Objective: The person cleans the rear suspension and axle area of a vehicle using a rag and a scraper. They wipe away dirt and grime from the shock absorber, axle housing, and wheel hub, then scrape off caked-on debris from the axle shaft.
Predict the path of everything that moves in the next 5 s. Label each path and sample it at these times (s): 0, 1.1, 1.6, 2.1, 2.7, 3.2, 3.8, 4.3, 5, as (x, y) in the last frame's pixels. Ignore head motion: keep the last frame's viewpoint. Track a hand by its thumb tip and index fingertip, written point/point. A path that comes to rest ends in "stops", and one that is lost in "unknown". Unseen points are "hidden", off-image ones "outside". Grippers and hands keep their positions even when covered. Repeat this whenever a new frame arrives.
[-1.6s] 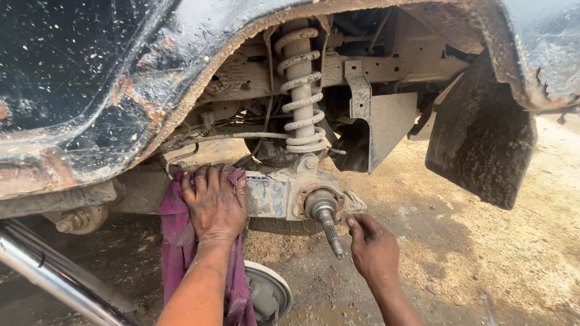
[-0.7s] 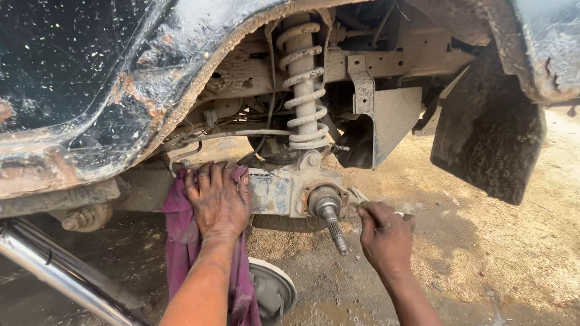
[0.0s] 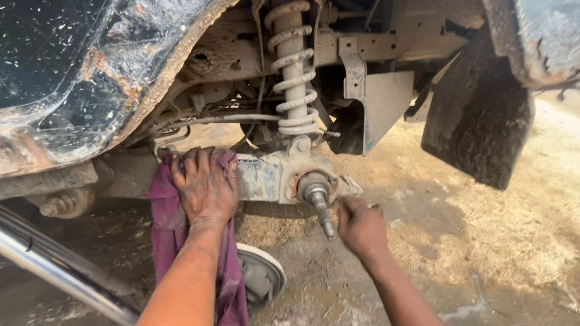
purple cloth: (177, 231) (253, 279) (336, 209) (370, 220) (396, 227) (364, 228) (350, 266) (365, 253) outside
left hand: (236, 170)/(220, 158) (316, 223)/(320, 222) (256, 247)/(257, 239) (229, 251)/(230, 243) (238, 253)/(237, 252) (252, 255)/(250, 252) (251, 256)/(249, 254) (289, 268)/(282, 248) outside
right hand: (345, 219)/(344, 219) (291, 238)/(310, 228) (313, 191)/(313, 172) (389, 171)/(391, 164) (387, 187)/(388, 189) (358, 228)/(365, 226) (371, 239)/(362, 239) (369, 233)/(364, 221) outside

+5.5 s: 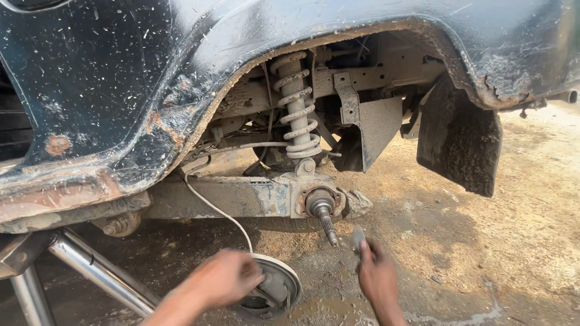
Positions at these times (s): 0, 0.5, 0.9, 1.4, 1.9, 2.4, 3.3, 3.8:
flat metal scraper: (359, 241) (346, 211) (340, 221) (341, 223) (345, 219) (360, 202) (333, 199) (333, 201)
left hand: (255, 281)/(245, 282) (340, 224)/(332, 216) (339, 224)/(324, 216) (341, 226)/(332, 223) stops
right hand: (362, 246)/(361, 243) (349, 214)/(354, 215) (344, 222)/(346, 223) (343, 231)/(338, 232) (346, 219)/(347, 219) (359, 204)/(353, 197) (341, 210)/(337, 203) (341, 209)/(339, 201)

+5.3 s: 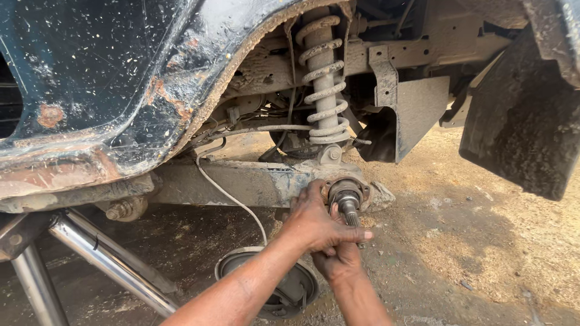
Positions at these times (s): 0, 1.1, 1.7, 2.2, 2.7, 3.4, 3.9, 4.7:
flat metal scraper: hidden (380, 250) (399, 251) hidden hidden (388, 277) (414, 241) (361, 226)
left hand: (369, 241)/(315, 181) (363, 242)/(314, 180) (361, 238)/(308, 178) (360, 228)/(309, 171) (360, 236)/(310, 179) (364, 238)/(308, 179) (360, 239)/(310, 178) (359, 240)/(309, 182)
right hand: (338, 211)/(321, 208) (377, 257)/(372, 251) (399, 232)/(388, 230) outside unknown

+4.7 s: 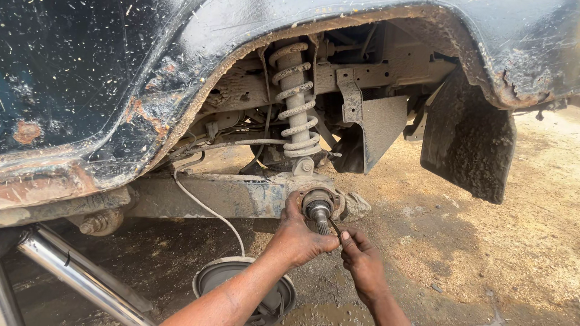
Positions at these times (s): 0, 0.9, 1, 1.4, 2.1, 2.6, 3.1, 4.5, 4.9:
flat metal scraper: (338, 232) (337, 214) (338, 209) (349, 216) (368, 229) (332, 205) hidden (352, 289) (370, 301)
right hand: (344, 233)/(337, 234) (335, 216)/(337, 212) (338, 214)/(342, 209) (323, 204)/(331, 198) (361, 225)/(364, 223) (337, 212)/(337, 203) (334, 228)/(335, 215) (354, 288)/(350, 299) (355, 306)/(368, 307)

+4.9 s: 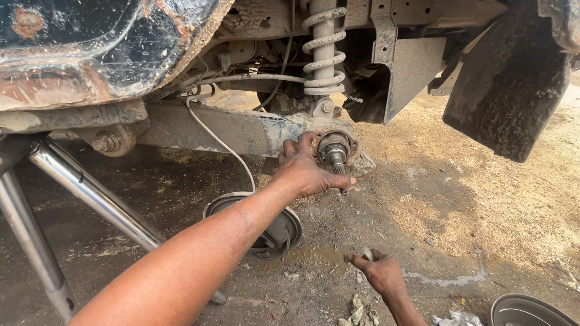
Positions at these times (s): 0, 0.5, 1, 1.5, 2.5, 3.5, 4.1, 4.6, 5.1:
flat metal scraper: (368, 254) (390, 245) (412, 181) (359, 115) (379, 135) (394, 302) stops
dirty beige rag: (360, 313) (360, 313) hidden hidden hidden (357, 308) (321, 212) (310, 232) (366, 221)
left hand: (352, 186)/(311, 133) (352, 186)/(312, 133) (354, 194)/(308, 143) (353, 195)/(308, 143) (350, 193)/(306, 143) (352, 179)/(305, 126) (348, 200)/(308, 142) stops
right hand: (353, 258)/(365, 260) (381, 257)/(387, 248) (409, 189)/(400, 172) (365, 121)/(366, 110) (386, 142)/(389, 129) (383, 285)/(386, 289) (323, 166)/(324, 159) (337, 205)/(340, 198) (334, 159)/(336, 155)

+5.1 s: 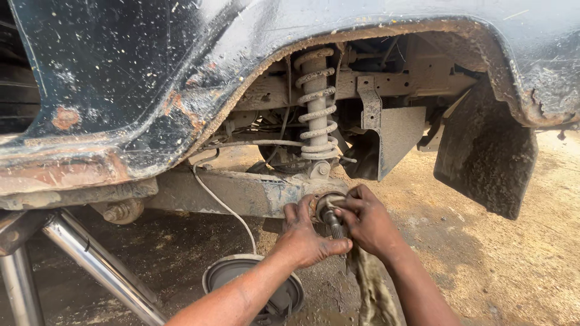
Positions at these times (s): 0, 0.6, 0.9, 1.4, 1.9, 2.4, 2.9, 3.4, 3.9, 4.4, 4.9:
dirty beige rag: (370, 276) (327, 264) (358, 263) (353, 257) (346, 235) (349, 243) (346, 270) (415, 265) (323, 272) (333, 260) (337, 290)
left hand: (354, 251)/(308, 194) (325, 209)/(325, 204) (312, 219)/(317, 210) (309, 221)/(311, 217) (286, 238)/(294, 228) (292, 247)/(301, 242) (311, 223)/(327, 210) (309, 219)/(322, 197) (308, 218)/(320, 197) (310, 221)/(321, 202) (315, 227)/(323, 208)
right hand: (335, 213)/(337, 207) (337, 214)/(350, 198) (339, 214)/(353, 211) (352, 217)/(362, 233) (341, 209)/(357, 222) (350, 203)/(361, 212) (367, 252)/(364, 263) (352, 203)/(341, 204) (338, 210)/(338, 210) (344, 207)/(337, 214) (329, 211)/(333, 207)

